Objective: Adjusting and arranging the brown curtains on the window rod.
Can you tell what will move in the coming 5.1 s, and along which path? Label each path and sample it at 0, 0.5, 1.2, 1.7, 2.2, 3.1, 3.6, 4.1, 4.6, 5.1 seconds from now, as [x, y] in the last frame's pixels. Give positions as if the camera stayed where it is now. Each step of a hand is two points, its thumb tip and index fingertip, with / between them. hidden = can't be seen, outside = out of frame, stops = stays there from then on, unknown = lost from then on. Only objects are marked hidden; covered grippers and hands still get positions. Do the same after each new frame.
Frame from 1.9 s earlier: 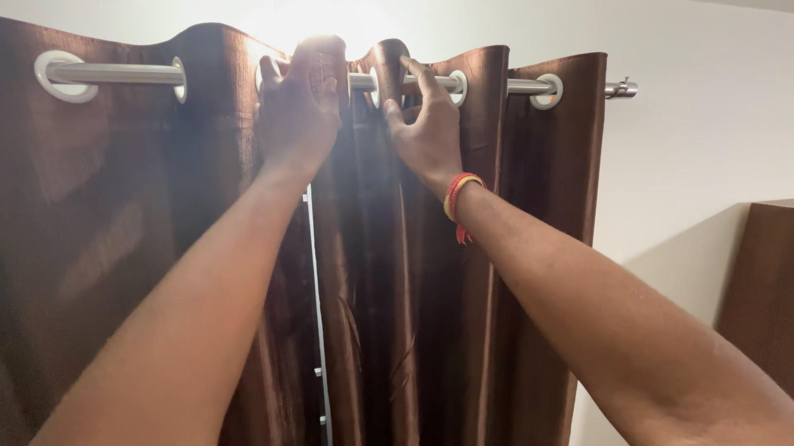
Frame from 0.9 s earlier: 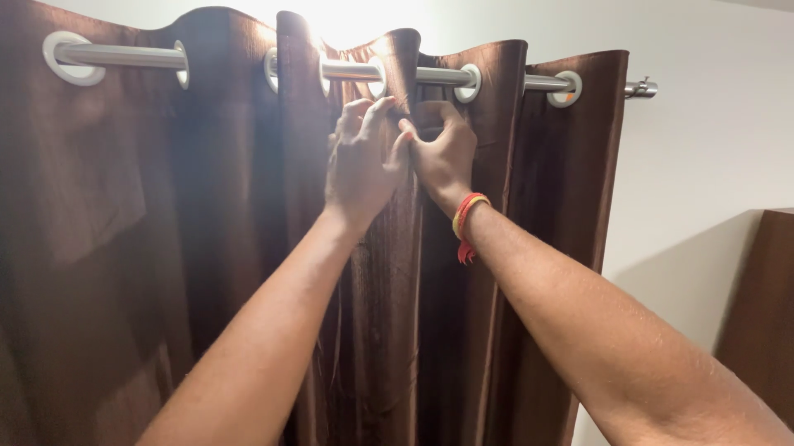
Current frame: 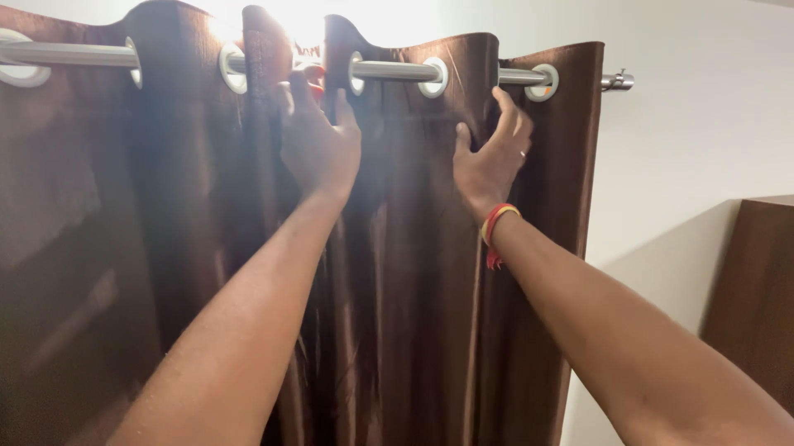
brown eyelet curtain panel: [124, 223] [124, 223] [124, 223] [124, 223] [31, 267] outside outside outside outside outside
brown eyelet curtain panel: [422, 248] [428, 247] [406, 263] [421, 257] [416, 272] [409, 208] [423, 217] [426, 221] [413, 211] [392, 225]
left hand: [345, 95]/[318, 72] [445, 131]/[438, 92] [329, 144]/[317, 96] [281, 131]/[273, 112] [232, 120]/[215, 124] [236, 116]/[233, 108] [199, 120]/[131, 76] [205, 80]/[162, 9] [164, 55]/outside [152, 92]/[131, 18]
right hand: [463, 127]/[498, 89] [450, 122]/[459, 104] [438, 132]/[454, 127] [418, 127]/[449, 91] [334, 127]/[360, 80] [233, 92]/[231, 59] [231, 68]/[264, 18] [216, 22]/outside outside [145, 27]/[163, 3]

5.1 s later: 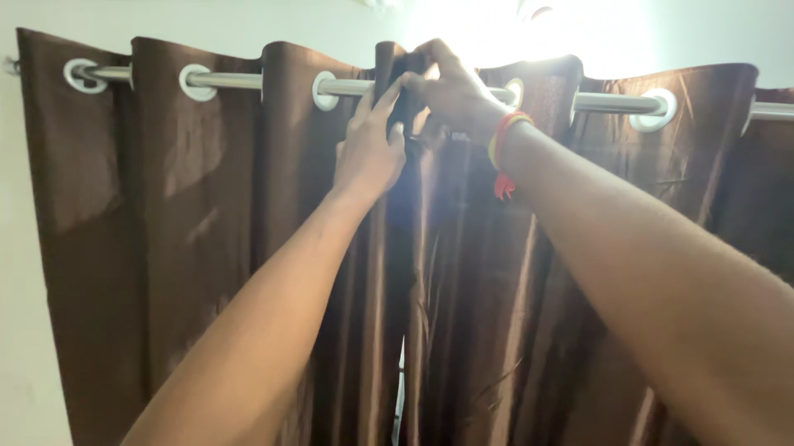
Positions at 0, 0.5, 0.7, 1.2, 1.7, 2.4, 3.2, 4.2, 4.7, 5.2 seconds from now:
brown eyelet curtain panel: [217, 248] [170, 222] [175, 217] [209, 226] [210, 233] [207, 251] [176, 237] [195, 243] [239, 247] [268, 240]
brown eyelet curtain panel: [583, 273] [573, 275] [565, 284] [576, 287] [586, 292] [605, 298] [605, 299] [608, 325] [609, 339] [593, 341]
left hand: [398, 130]/[400, 74] [399, 126]/[386, 116] [386, 130]/[372, 131] [382, 156]/[387, 135] [386, 163]/[388, 139] [411, 222]/[400, 184] [394, 291]/[390, 256] [407, 307]/[396, 292] [414, 299]/[407, 297] [417, 303]/[409, 303]
right hand: [404, 80]/[414, 62] [384, 86]/[392, 60] [396, 101]/[411, 50] [405, 142]/[421, 122] [399, 164]/[406, 147] [404, 204]/[409, 197] [391, 248]/[408, 234] [414, 270]/[434, 253] [433, 277]/[443, 270] [434, 281]/[446, 273]

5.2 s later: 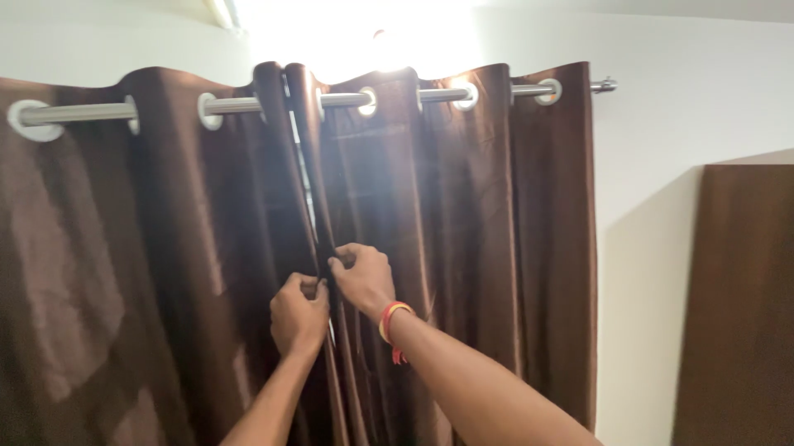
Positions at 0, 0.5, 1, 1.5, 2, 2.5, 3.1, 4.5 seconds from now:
brown eyelet curtain panel: [155, 266] [186, 240] [112, 268] [109, 274] [133, 252] [132, 237] [134, 260] [117, 353]
brown eyelet curtain panel: [459, 260] [460, 249] [456, 252] [458, 250] [465, 235] [461, 235] [455, 241] [462, 299]
left hand: [323, 281]/[316, 285] [331, 281]/[304, 275] [304, 308]/[285, 296] [296, 317]/[289, 320] [314, 160]/[259, 114] [338, 124]/[307, 76] [329, 199]/[292, 151] [299, 393]/[255, 364]
right hand: [333, 257]/[340, 249] [351, 263]/[356, 248] [315, 279]/[332, 260] [331, 286]/[335, 278] [308, 158]/[329, 92] [304, 127]/[302, 65] [308, 191]/[300, 153] [343, 345]/[352, 297]

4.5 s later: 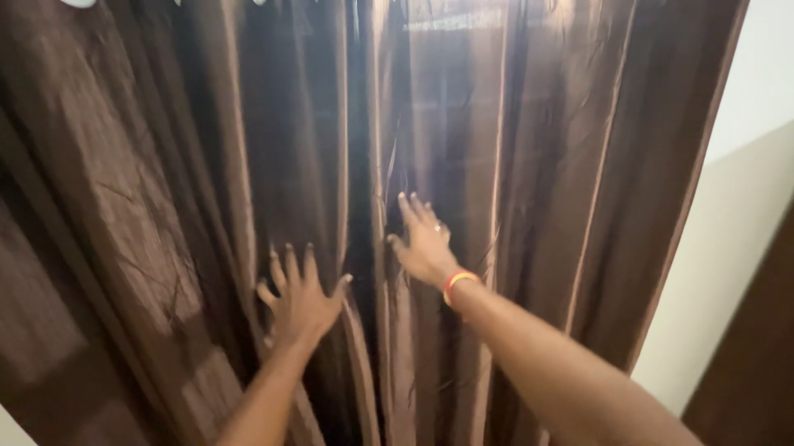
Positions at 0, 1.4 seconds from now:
brown eyelet curtain panel: [180, 217] [230, 214]
brown eyelet curtain panel: [527, 211] [571, 233]
left hand: [346, 278]/[305, 246] [301, 270]/[284, 229]
right hand: [391, 241]/[404, 194] [505, 243]/[517, 195]

